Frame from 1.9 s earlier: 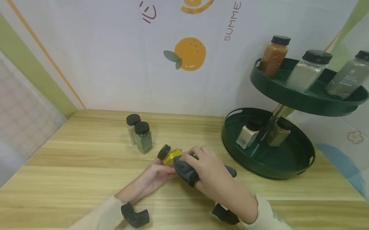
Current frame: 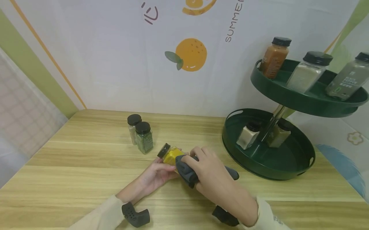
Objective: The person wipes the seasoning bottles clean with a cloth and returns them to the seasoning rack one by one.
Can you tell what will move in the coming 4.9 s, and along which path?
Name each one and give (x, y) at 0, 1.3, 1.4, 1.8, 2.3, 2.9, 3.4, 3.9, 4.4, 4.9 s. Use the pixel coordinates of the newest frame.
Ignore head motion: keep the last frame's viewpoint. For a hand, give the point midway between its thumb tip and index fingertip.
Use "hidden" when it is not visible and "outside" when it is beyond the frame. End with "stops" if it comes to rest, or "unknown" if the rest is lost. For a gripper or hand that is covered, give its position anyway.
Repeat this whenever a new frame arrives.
yellow spice bottle with black cap: (172, 157) (173, 160) (174, 160) (171, 157) (173, 160) (167, 151) (166, 151) (168, 150) (170, 151) (166, 150)
dark grey cloth: (188, 171) (194, 163) (195, 162) (186, 173) (194, 161) (191, 163) (190, 165) (194, 168) (198, 166) (190, 167)
left hand: (175, 160) (172, 160) (172, 160) (172, 159) (172, 160) (167, 152) stops
right hand: (186, 170) (191, 162) (194, 161) (185, 172) (194, 161) (192, 162) (189, 158) (191, 155) (195, 151) (189, 157)

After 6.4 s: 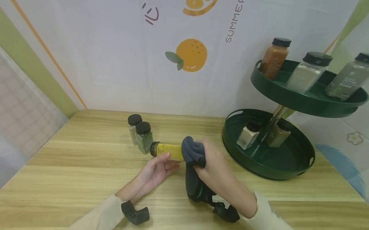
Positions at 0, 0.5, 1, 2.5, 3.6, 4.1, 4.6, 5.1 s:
dark grey cloth: (194, 165) (198, 163) (196, 168) (190, 167) (200, 160) stops
right hand: (191, 154) (195, 147) (192, 156) (186, 162) (197, 146) (199, 145) (198, 147) (197, 149)

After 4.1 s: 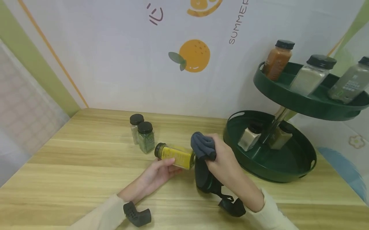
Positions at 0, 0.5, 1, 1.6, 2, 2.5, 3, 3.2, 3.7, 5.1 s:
yellow spice bottle with black cap: (175, 157) (173, 154) (173, 154) (171, 152) (168, 151) (171, 154) (171, 155) (172, 156) (176, 160) (178, 166)
dark grey cloth: (202, 159) (201, 161) (200, 160) (199, 162) (194, 167) (201, 161) (205, 149) (201, 157) (206, 175) (217, 180)
left hand: (174, 157) (172, 155) (173, 155) (171, 153) (170, 153) (171, 154) (170, 153) (171, 155) (175, 160) (179, 164)
right hand: (201, 146) (200, 147) (199, 149) (199, 150) (192, 155) (199, 148) (206, 146) (203, 155) (190, 178) (197, 155)

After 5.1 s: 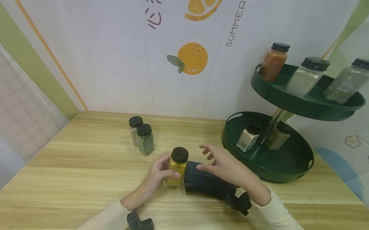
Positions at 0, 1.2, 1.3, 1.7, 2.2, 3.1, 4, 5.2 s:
yellow spice bottle with black cap: (177, 167) (190, 145) (195, 141) (229, 125) (240, 125) (247, 135) (254, 146) (253, 145)
left hand: (178, 165) (189, 142) (194, 139) (227, 122) (240, 122) (244, 133) (247, 143) (138, 144)
right hand: (196, 156) (258, 168) (261, 169) (243, 162) unknown

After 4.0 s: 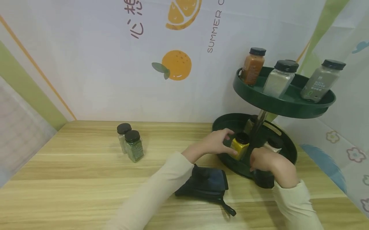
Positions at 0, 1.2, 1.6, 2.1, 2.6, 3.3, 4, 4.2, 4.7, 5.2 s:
dark grey cloth: (205, 183) (192, 180) (189, 179) (188, 176) (193, 154) (188, 148) (190, 153) (188, 156) (190, 155) (194, 155)
green herb bottle with black cap: (134, 146) (134, 146) (135, 145) (136, 146) (151, 147) (174, 161) (172, 160) (172, 162) (174, 164) (174, 164)
left hand: (232, 143) (126, 150) (132, 150) (134, 148) (149, 150) (176, 161) (173, 166) (173, 167) stops

